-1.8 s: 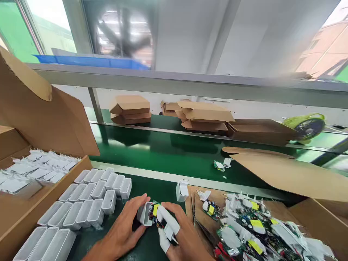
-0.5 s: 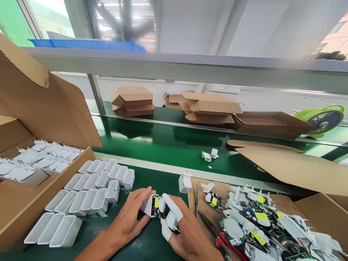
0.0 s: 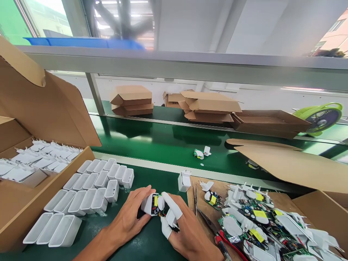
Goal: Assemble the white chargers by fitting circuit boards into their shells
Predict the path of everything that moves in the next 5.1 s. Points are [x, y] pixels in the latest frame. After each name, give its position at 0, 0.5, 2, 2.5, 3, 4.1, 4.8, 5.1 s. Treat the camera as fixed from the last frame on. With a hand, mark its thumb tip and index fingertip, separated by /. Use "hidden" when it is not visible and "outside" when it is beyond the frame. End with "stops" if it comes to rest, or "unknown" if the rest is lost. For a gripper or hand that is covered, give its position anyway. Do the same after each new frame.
white charger shell: [147, 204] [147, 205] hidden hidden [154, 210] [155, 206] stops
circuit board with white plug cap: [157, 204] [157, 205] hidden hidden [154, 211] [155, 204] stops
circuit board with white plug cap: [252, 165] [252, 165] [252, 165] [218, 158] hidden hidden hidden hidden
right hand: [172, 224]/[160, 195] [173, 226]/[159, 196] [235, 213]/[219, 205] [213, 161]/[214, 156] [269, 232]/[243, 223] [163, 225]/[151, 216] [166, 221]/[154, 214] [165, 220]/[153, 212]

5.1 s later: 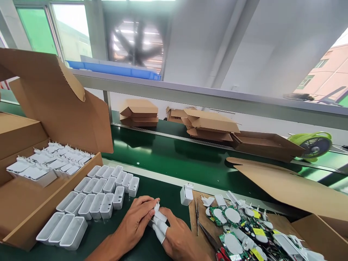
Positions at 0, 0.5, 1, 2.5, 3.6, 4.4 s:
circuit board with white plug cap: [158, 214] [157, 210] [157, 211] [161, 209] [163, 219] [160, 209]
left hand: [153, 213]/[162, 202] [147, 208]/[151, 198] [147, 209]/[151, 201] [155, 230]/[156, 200] [160, 221]/[161, 212] [161, 220]/[164, 213]
right hand: [167, 233]/[155, 224] [167, 228]/[156, 220] [168, 229]/[156, 220] [164, 220]/[159, 207] [162, 230]/[166, 202] [183, 219]/[181, 201]

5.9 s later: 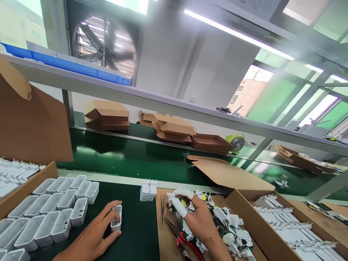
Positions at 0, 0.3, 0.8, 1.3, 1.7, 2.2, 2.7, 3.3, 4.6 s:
white charger shell: [116, 217] [112, 216] [116, 213] [118, 210] [119, 211] [119, 211] [119, 211] [119, 211] [124, 215]
circuit board with white plug cap: [177, 205] [134, 212] [134, 210] [128, 211] [128, 211] [127, 212] [128, 212] [127, 212] [123, 216]
left hand: [116, 228]/[117, 224] [110, 228]/[118, 208] [114, 228]/[118, 195] [111, 219]/[118, 195] [112, 219]/[120, 198] [113, 220]/[120, 198] [114, 219]/[121, 198] [114, 219]/[121, 198] [119, 228]/[123, 198]
right hand: [170, 200]/[168, 197] [131, 220]/[134, 203] [144, 218]/[139, 202] [140, 230]/[132, 202] [142, 230]/[129, 206] [141, 234]/[129, 211] [141, 231]/[130, 205] [141, 233]/[129, 207] [136, 224]/[129, 209]

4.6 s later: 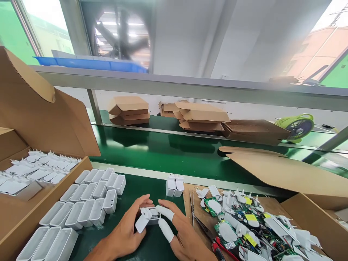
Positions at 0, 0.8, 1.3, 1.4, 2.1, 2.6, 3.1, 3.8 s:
white charger shell: [151, 216] [154, 211] [152, 208] [150, 209] [153, 210] [153, 210] [156, 211] [158, 216]
circuit board with white plug cap: [150, 215] [153, 207] [154, 202] [152, 203] [153, 204] [154, 201] [155, 211] [159, 214]
left hand: [147, 226]/[148, 197] [152, 201]/[150, 204] [136, 194]/[142, 197] [136, 195]/[142, 196] [151, 216]/[154, 194] [153, 225]/[149, 193] [154, 221]/[147, 195] [158, 212]/[163, 205]
right hand: [164, 227]/[155, 209] [169, 232]/[157, 224] [160, 215]/[149, 206] [160, 216]/[147, 206] [163, 219]/[153, 206] [158, 216]/[152, 206] [160, 207]/[151, 209] [154, 226]/[156, 201]

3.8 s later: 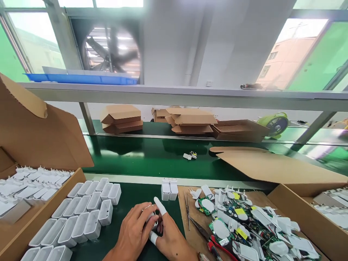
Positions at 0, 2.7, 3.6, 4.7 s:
white charger shell: [154, 220] [159, 192] stops
white charger shell: [105, 212] hidden [141, 218] [143, 217]
circuit board with white plug cap: hidden hidden [161, 217] [156, 210]
circuit board with white plug cap: [190, 156] [162, 182] hidden hidden
left hand: [152, 215]/[157, 208] [149, 184]/[149, 183] [138, 236]/[142, 230] [144, 227]/[147, 199]
right hand: [151, 232]/[151, 206] [154, 209]/[148, 205] [172, 231]/[164, 212] [166, 222]/[160, 199]

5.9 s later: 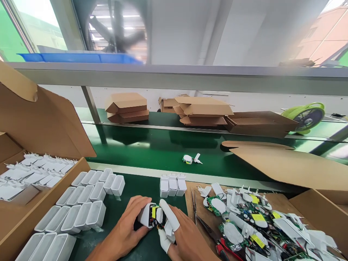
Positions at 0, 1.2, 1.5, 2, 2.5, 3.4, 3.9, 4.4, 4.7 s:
white charger shell: [146, 215] [146, 218] [147, 218] [148, 218] [147, 219] [158, 228] [157, 227] [155, 226] [154, 225]
circuit board with white plug cap: [156, 215] [156, 219] [157, 218] [157, 218] [156, 219] [160, 229] [157, 226] [154, 223] [152, 221]
circuit board with white plug cap: [191, 159] [191, 159] [191, 159] [191, 159] [191, 159] [191, 159] [178, 157] hidden hidden
left hand: [147, 223]/[152, 201] [149, 226]/[152, 205] [148, 225]/[153, 205] [148, 225]/[153, 205] [149, 225]/[153, 205] [152, 175]/[155, 167] [172, 159]/[168, 152] [223, 233]/[233, 214] [164, 248]/[174, 201]
right hand: [170, 235]/[156, 202] [172, 241]/[155, 210] [174, 242]/[156, 210] [174, 243]/[158, 216] [172, 241]/[155, 213] [154, 236]/[158, 210] unknown

